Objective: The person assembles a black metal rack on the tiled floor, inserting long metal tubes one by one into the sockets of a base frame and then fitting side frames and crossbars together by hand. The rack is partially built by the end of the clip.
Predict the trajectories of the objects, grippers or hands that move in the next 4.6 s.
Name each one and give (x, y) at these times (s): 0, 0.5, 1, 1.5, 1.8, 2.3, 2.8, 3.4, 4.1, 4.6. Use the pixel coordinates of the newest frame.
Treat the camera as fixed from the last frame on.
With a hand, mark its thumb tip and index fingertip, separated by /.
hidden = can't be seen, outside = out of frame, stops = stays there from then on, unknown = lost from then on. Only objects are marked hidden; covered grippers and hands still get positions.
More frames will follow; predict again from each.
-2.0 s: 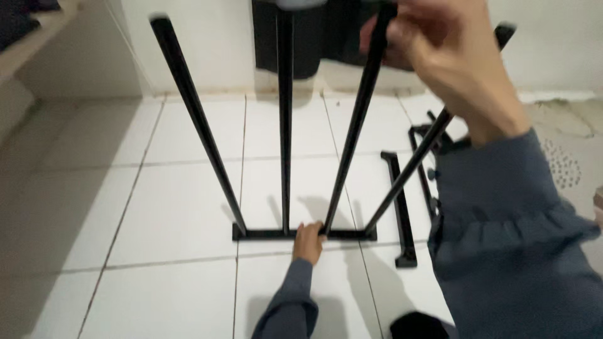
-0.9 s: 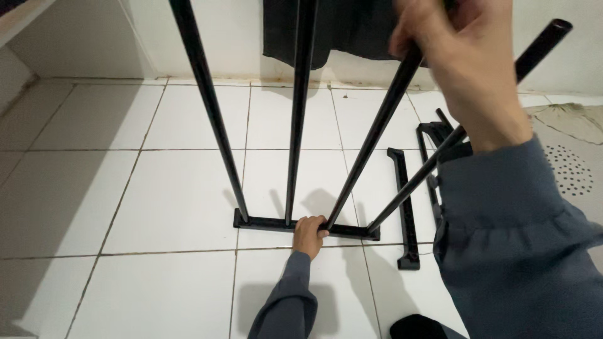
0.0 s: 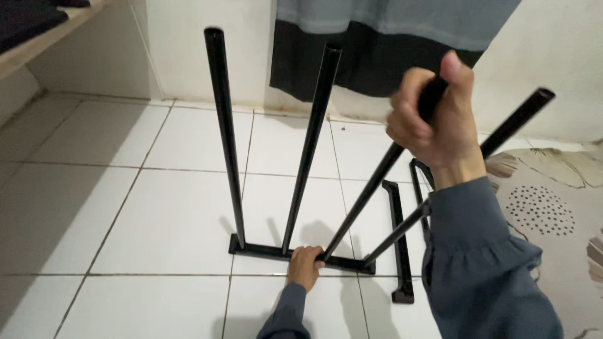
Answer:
black rack section with four tubes: (325, 179) (325, 187) (336, 196) (336, 198) (328, 193) (328, 190) (329, 181) (322, 185) (328, 187) (328, 193)
left hand: (323, 262)/(322, 253) (327, 266)/(326, 253) (338, 258)/(332, 259) (331, 274)/(331, 260) (326, 272)/(327, 260) (322, 272)/(323, 263) (322, 272)/(325, 263) (320, 271)/(321, 262) (324, 273)/(324, 263) (322, 278)/(322, 264)
right hand: (453, 57)/(417, 116) (440, 54)/(403, 98) (443, 66)/(422, 104) (462, 120)/(410, 152) (421, 102)/(395, 130) (436, 76)/(407, 120) (401, 101)/(394, 131) (386, 111)/(379, 142) (386, 117)/(392, 145) (375, 123)/(369, 141)

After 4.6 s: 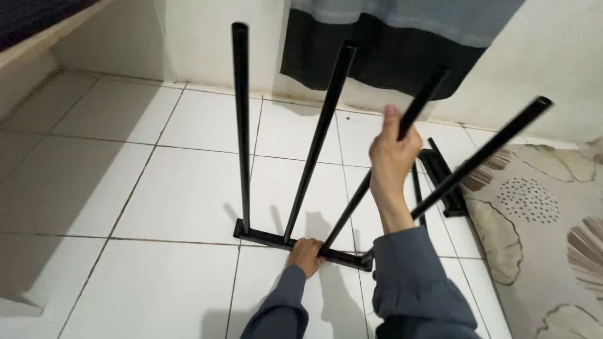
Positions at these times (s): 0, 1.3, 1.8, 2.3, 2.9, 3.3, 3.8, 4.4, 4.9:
black rack section with four tubes: (334, 174) (324, 222) (318, 240) (319, 241) (329, 232) (331, 229) (332, 223) (332, 225) (332, 228)
left hand: (322, 257)/(322, 244) (323, 310)/(320, 293) (330, 312)/(320, 297) (259, 273)/(236, 256) (276, 292)/(251, 267) (276, 299)/(260, 284) (278, 291)/(261, 270) (323, 297)/(311, 287) (326, 298)/(312, 290)
right hand: (389, 104)/(381, 122) (379, 258)/(383, 246) (367, 264)/(374, 253) (377, 279)/(381, 278) (275, 258)/(283, 247) (265, 270)/(273, 269) (317, 245)/(323, 240) (310, 262)/(317, 262) (356, 256)/(361, 249)

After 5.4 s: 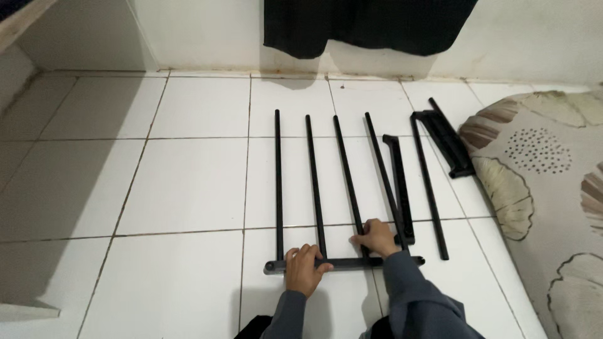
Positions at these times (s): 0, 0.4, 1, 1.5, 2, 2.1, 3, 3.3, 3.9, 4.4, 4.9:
black rack section with four tubes: (334, 200) (334, 203) (315, 202) (275, 196) (271, 193) (274, 193) (273, 127) (284, 145) (275, 155) (273, 120) (260, 79)
black plastic side frame: (399, 188) (399, 188) (405, 199) (390, 215) stops
left hand: (333, 269)/(319, 262) (332, 270)/(318, 262) (289, 258)/(280, 233) (277, 264)/(249, 266) (274, 263)/(241, 262) (277, 261)/(241, 259) (292, 242)/(263, 233) (290, 206)/(254, 184) (293, 208)/(287, 196) (304, 170)/(291, 158) outside
right hand: (351, 240)/(365, 236) (395, 222)/(399, 215) (368, 242)/(378, 243) (299, 252)/(298, 253) (288, 254)/(290, 260) (284, 256)/(286, 260) (293, 261)/(308, 218) (300, 262)/(312, 224) (327, 190)/(335, 157) outside outside

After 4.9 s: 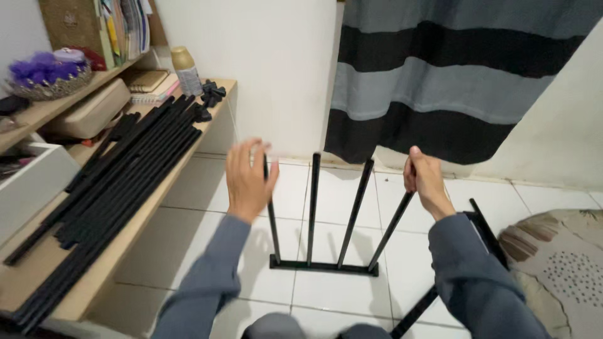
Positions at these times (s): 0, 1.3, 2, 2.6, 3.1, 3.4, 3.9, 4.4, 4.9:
black rack section with four tubes: (332, 221) (348, 220) (334, 222) (344, 219) (349, 223) (367, 235) stops
black plastic side frame: (415, 313) (415, 313) (415, 313) (415, 313) (415, 313) (415, 313) (470, 163) (435, 95) (485, 91)
left hand: (275, 165)/(267, 152) (284, 146)/(287, 130) (302, 136)/(295, 142) (316, 146)/(304, 144) (365, 161)/(350, 154) (350, 167)/(337, 161) (404, 143)/(391, 126) (347, 87)/(349, 86) (404, 165)/(387, 136)
right hand: (418, 145)/(414, 173) (301, 151)/(310, 125) (350, 128)/(355, 116) (400, 131)/(393, 126) (519, 261)/(510, 264) (433, 295)/(457, 287) (470, 208)/(479, 187) (480, 135)/(491, 98) (496, 155)/(512, 157)

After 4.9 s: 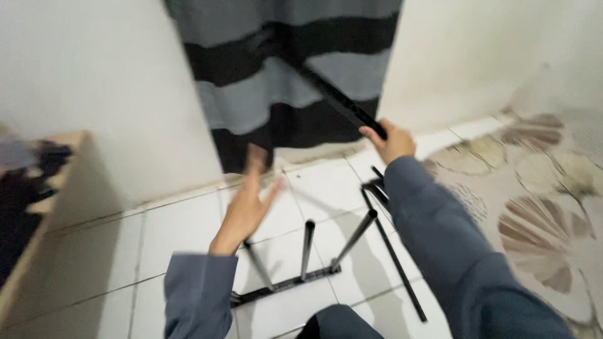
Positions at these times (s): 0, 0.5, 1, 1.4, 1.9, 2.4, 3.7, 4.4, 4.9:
black rack section with four tubes: (287, 264) (283, 314) (291, 278) (283, 236) (274, 238) stops
black plastic side frame: (325, 87) (373, 243) (354, 229) (358, 216) (339, 237) (342, 242) (343, 234) stops
black plastic side frame: (391, 211) (391, 211) (391, 211) (391, 211) (391, 211) (380, 201) (339, 196) (284, 223) (255, 258)
black plastic side frame: (399, 205) (399, 205) (399, 205) (399, 205) (399, 205) (399, 205) (394, 214) (301, 246) (287, 261)
left hand: (274, 182)/(250, 157) (265, 325)/(275, 298) (277, 275)/(269, 254) (270, 228)/(264, 215) (315, 226)/(320, 210) (318, 228)/(313, 212) (341, 222)/(340, 229) (295, 254)/(291, 254) (268, 286)/(268, 285)
right hand: (360, 137)/(374, 133) (372, 261)/(385, 270) (355, 248)/(367, 240) (369, 232)/(376, 224) (373, 237)/(373, 226) (397, 224)/(400, 214) (404, 233)/(412, 220) (303, 251)/(306, 250) (288, 269)/(292, 265)

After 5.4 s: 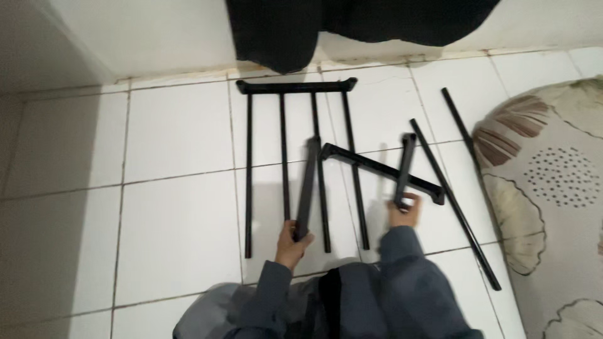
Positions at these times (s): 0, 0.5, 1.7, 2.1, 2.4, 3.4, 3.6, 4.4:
black rack section with four tubes: (301, 160) (301, 160) (308, 164) (321, 152) (321, 150) (328, 149) (331, 134) (320, 209)
black plastic side frame: (383, 170) (383, 170) (383, 170) (383, 170) (383, 170) (424, 168) (465, 100) outside
black plastic side frame: (306, 190) (430, 223) (433, 263) (433, 263) (433, 263) (433, 263) hidden hidden
black plastic side frame: (404, 171) (488, 219) (501, 226) (501, 226) (501, 226) (501, 226) (501, 226) hidden
left hand: (312, 235)/(304, 226) (394, 246)/(399, 235) (264, 234)/(256, 206) (231, 170)/(253, 171) (216, 150)/(213, 140) (230, 72)/(235, 78) (223, 61)/(230, 70) (224, 100)/(226, 116)
right hand: (387, 199)/(404, 192) (478, 243)/(501, 230) (365, 227)/(378, 199) (441, 163)/(447, 163) (474, 91)/(480, 95) (406, 182)/(424, 182) (435, 137)/(455, 136) (516, 75)/(504, 24)

